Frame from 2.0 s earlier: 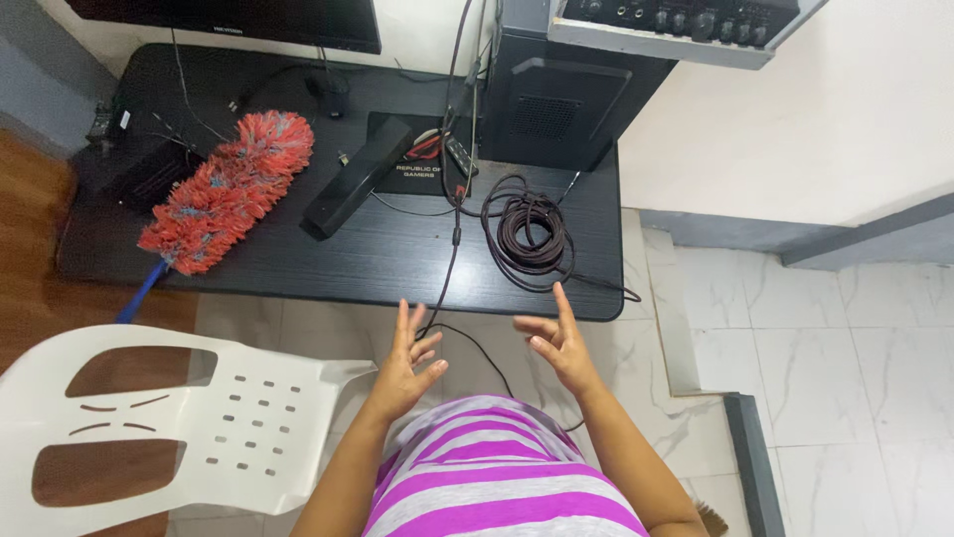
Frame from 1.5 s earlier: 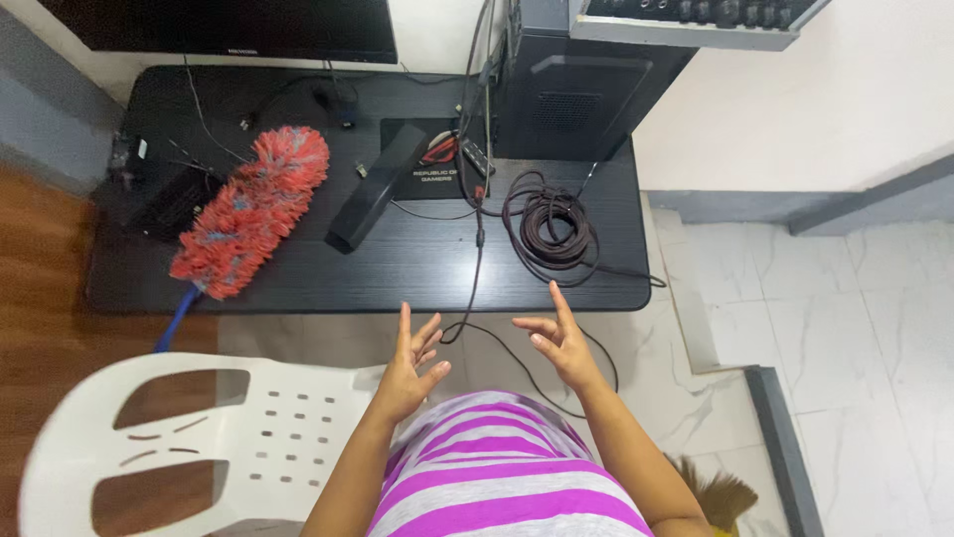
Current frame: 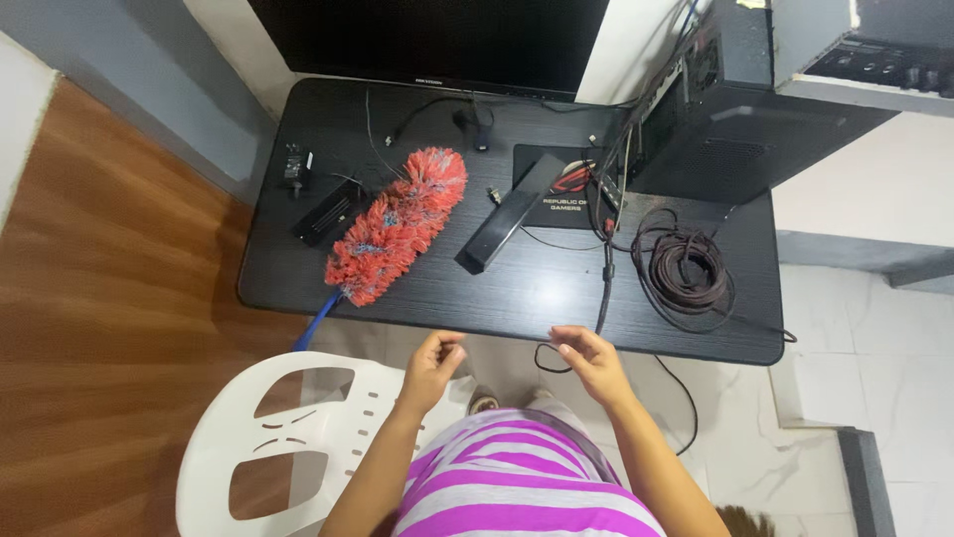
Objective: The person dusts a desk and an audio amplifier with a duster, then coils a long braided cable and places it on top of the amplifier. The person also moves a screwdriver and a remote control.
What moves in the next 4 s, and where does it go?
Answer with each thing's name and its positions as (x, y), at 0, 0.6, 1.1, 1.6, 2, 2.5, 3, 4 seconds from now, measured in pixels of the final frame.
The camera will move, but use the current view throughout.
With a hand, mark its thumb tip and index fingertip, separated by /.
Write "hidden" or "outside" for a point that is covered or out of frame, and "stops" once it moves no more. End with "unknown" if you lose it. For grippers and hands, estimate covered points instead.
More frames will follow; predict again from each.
red fluffy duster with blue handle: (391, 233) (391, 233) (393, 224) (411, 240) (406, 226) (404, 233) (404, 233) (413, 231)
long black soundbar speaker: (510, 213) (510, 213) (510, 213) (510, 213) (510, 213) (502, 217) (488, 222) (492, 281)
left hand: (462, 352)/(463, 339) (470, 325)/(445, 287) (384, 284)/(347, 254) (363, 292)/(353, 280) (381, 289)/(367, 276) (489, 269)/(466, 231) (489, 259)/(465, 243) (390, 282)/(368, 249)
right hand: (561, 350)/(555, 333) (560, 317)/(559, 284) (489, 291)/(484, 277) (476, 306)/(475, 293) (501, 304)/(503, 291) (578, 292)/(577, 280) (601, 291)/(600, 278) (523, 284)/(523, 273)

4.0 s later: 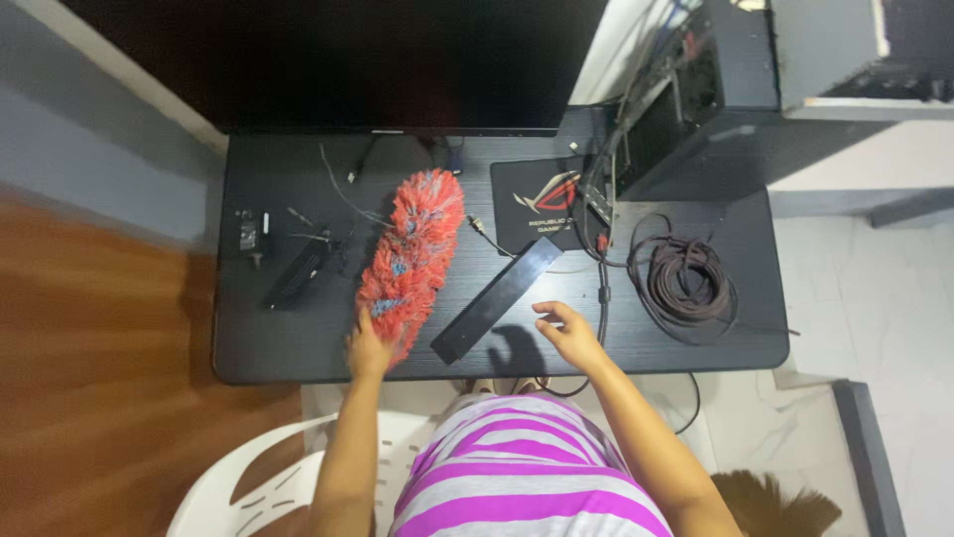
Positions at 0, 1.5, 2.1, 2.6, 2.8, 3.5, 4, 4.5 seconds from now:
red fluffy duster with blue handle: (407, 272) outside outside outside outside outside outside outside
small screwdriver with amber and black handle: hidden hidden hidden hidden hidden (810, 46) (795, 71) (716, 113)
left hand: (392, 332)/(361, 301) (713, 220)/(731, 168) (841, 135)/(825, 75) (838, 74)/(871, 21) (819, 58)/(820, 31) (783, 58)/(781, 47) (780, 111)/(774, 95) (749, 107)/(744, 90)
right hand: (538, 324)/(535, 310) outside outside/(952, 188) outside outside outside outside outside

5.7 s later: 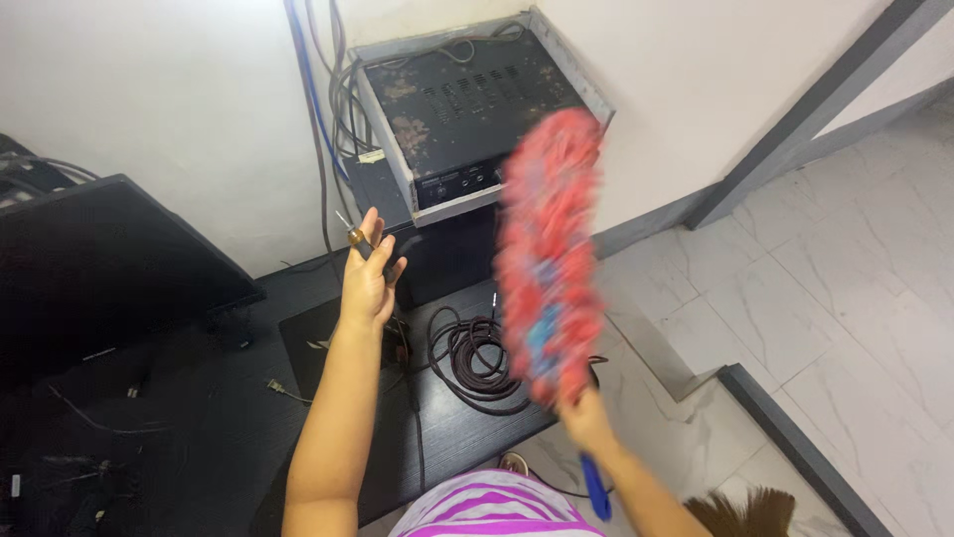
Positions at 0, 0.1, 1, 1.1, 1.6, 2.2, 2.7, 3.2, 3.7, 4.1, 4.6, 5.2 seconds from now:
red fluffy duster with blue handle: (549, 268) (468, 311) (329, 257) (299, 313) (304, 313) (292, 459) (473, 363) (470, 391) (415, 407) (343, 426) (286, 407) (246, 446)
long black soundbar speaker: hidden hidden (276, 437) (276, 437) (276, 437) (276, 437) (276, 437) (276, 437) (276, 437) (241, 481) (127, 494) (91, 506)
small screwdriver with amber and black handle: (362, 245) (354, 244) (292, 288) (282, 289) (270, 310) (285, 338) (326, 333) (348, 404) (317, 456) (305, 452) (245, 463) (234, 454)
left hand: (388, 243)/(371, 214) (381, 242)/(363, 212) (316, 281)/(300, 254) (306, 284)/(290, 256) (293, 306)/(279, 276) (309, 333)/(300, 304) (351, 331)/(338, 304) (373, 405)/(369, 390) (334, 455)/(313, 442) (320, 470)/(283, 443) (267, 485)/(241, 458) (256, 462)/(260, 453)
right hand: (559, 390)/(564, 389) (544, 424)/(546, 393) (443, 317)/(441, 310) (449, 349)/(436, 335) (472, 352)/(473, 352) (470, 478)/(463, 451) (551, 432)/(549, 401) (572, 439)/(559, 400) (542, 438)/(530, 402) (484, 464)/(476, 431) (435, 451)/(431, 415) (432, 494)/(429, 455)

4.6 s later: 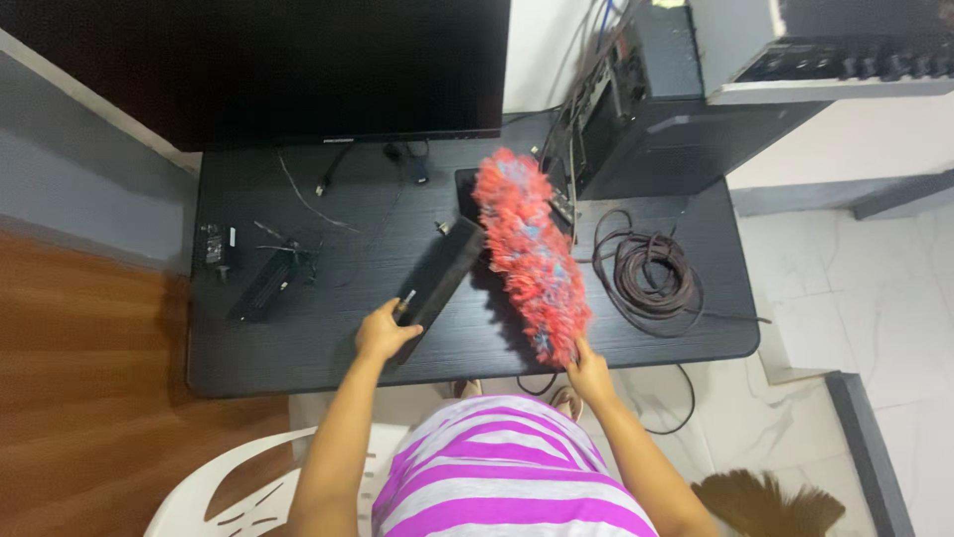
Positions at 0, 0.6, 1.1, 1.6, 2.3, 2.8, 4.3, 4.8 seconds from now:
red fluffy duster with blue handle: (537, 265) (504, 296) (493, 291) (490, 316) (560, 283) (602, 280) (455, 325) (455, 325)
long black soundbar speaker: (434, 289) (396, 289) (402, 291) (423, 324) (467, 266) (449, 280) (608, 233) (806, 47)
small screwdriver with amber and black handle: (402, 306) (394, 294) (395, 289) (413, 287) (441, 284) (421, 279) (462, 277) (520, 221)
left hand: (420, 331)/(397, 300) (415, 308)/(411, 302) (416, 307)/(416, 289) (423, 300)/(446, 297) (433, 303)/(423, 266) (432, 305)/(408, 267) (478, 324)/(497, 270) (546, 263)/(546, 210)
right hand: (568, 360)/(574, 326) (558, 395)/(564, 361) (575, 366)/(579, 340) (577, 394)/(578, 378) (618, 376)/(616, 355) (639, 370)/(647, 351) (575, 138)/(571, 121) (584, 77)/(578, 58)

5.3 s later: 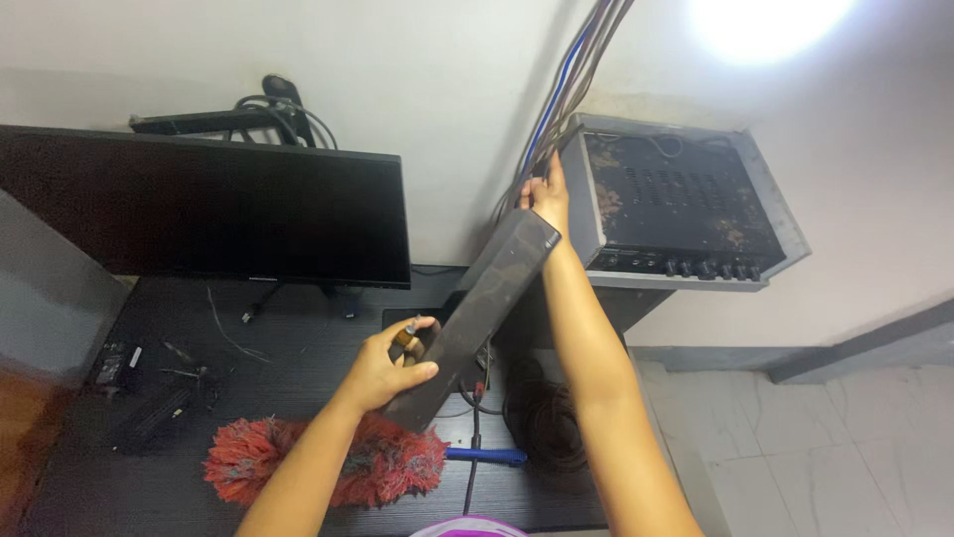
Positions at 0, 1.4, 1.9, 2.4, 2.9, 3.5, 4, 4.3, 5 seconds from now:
long black soundbar speaker: (475, 318) (684, 252) (721, 229) (747, 191) (720, 166) (698, 162) (697, 156) (700, 150) (709, 140)
small screwdriver with amber and black handle: (404, 340) (504, 265) (604, 277) (604, 207) (603, 146) (605, 144) (634, 162) (659, 172) (669, 161)
left hand: (433, 372)/(431, 325) (555, 263)/(545, 254) (610, 287)/(617, 273) (598, 189)/(595, 165) (617, 158)/(603, 133) (615, 157)/(605, 141) (614, 169)/(625, 143) (643, 186)/(662, 152) (654, 177)/(669, 138)
right hand: (534, 183)/(554, 150) (816, 343)/(788, 291) (864, 291)/(815, 252) (876, 209)/(846, 179) (818, 173)/(803, 155) (761, 173)/(768, 168) (717, 185)/(735, 168) (701, 183)/(722, 146) (704, 171)/(733, 137)

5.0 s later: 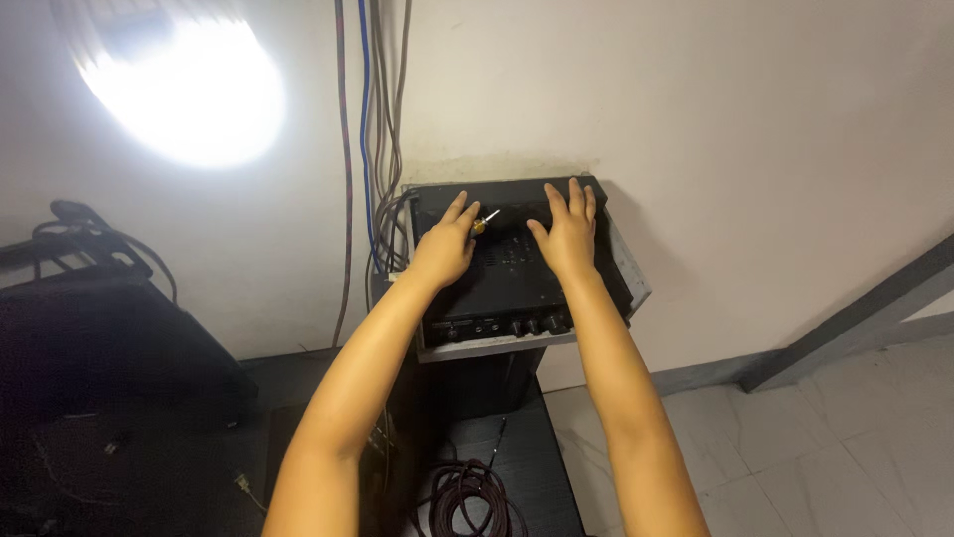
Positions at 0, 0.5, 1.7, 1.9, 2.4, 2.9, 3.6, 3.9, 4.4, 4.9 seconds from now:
small screwdriver with amber and black handle: (480, 225) (325, 414) outside outside outside (256, 531) (336, 449) (326, 452) (328, 470) (328, 470)
long coiled braided cable with red plug: (468, 503) (468, 503) (468, 503) (468, 503) (459, 482) (472, 469) (471, 481) (466, 478) (464, 473) (467, 504)
left hand: (468, 244)/(475, 202) (351, 415)/(344, 375) outside outside outside outside/(269, 520) (338, 463)/(341, 430) (345, 474)/(339, 445) outside outside
right hand: (529, 224)/(547, 187) (476, 383)/(482, 360) outside outside/(324, 527) (359, 508)/(360, 485) (405, 503)/(413, 486) (426, 515)/(427, 485) (447, 529)/(450, 501) (431, 532)/(440, 478) outside/(457, 479)

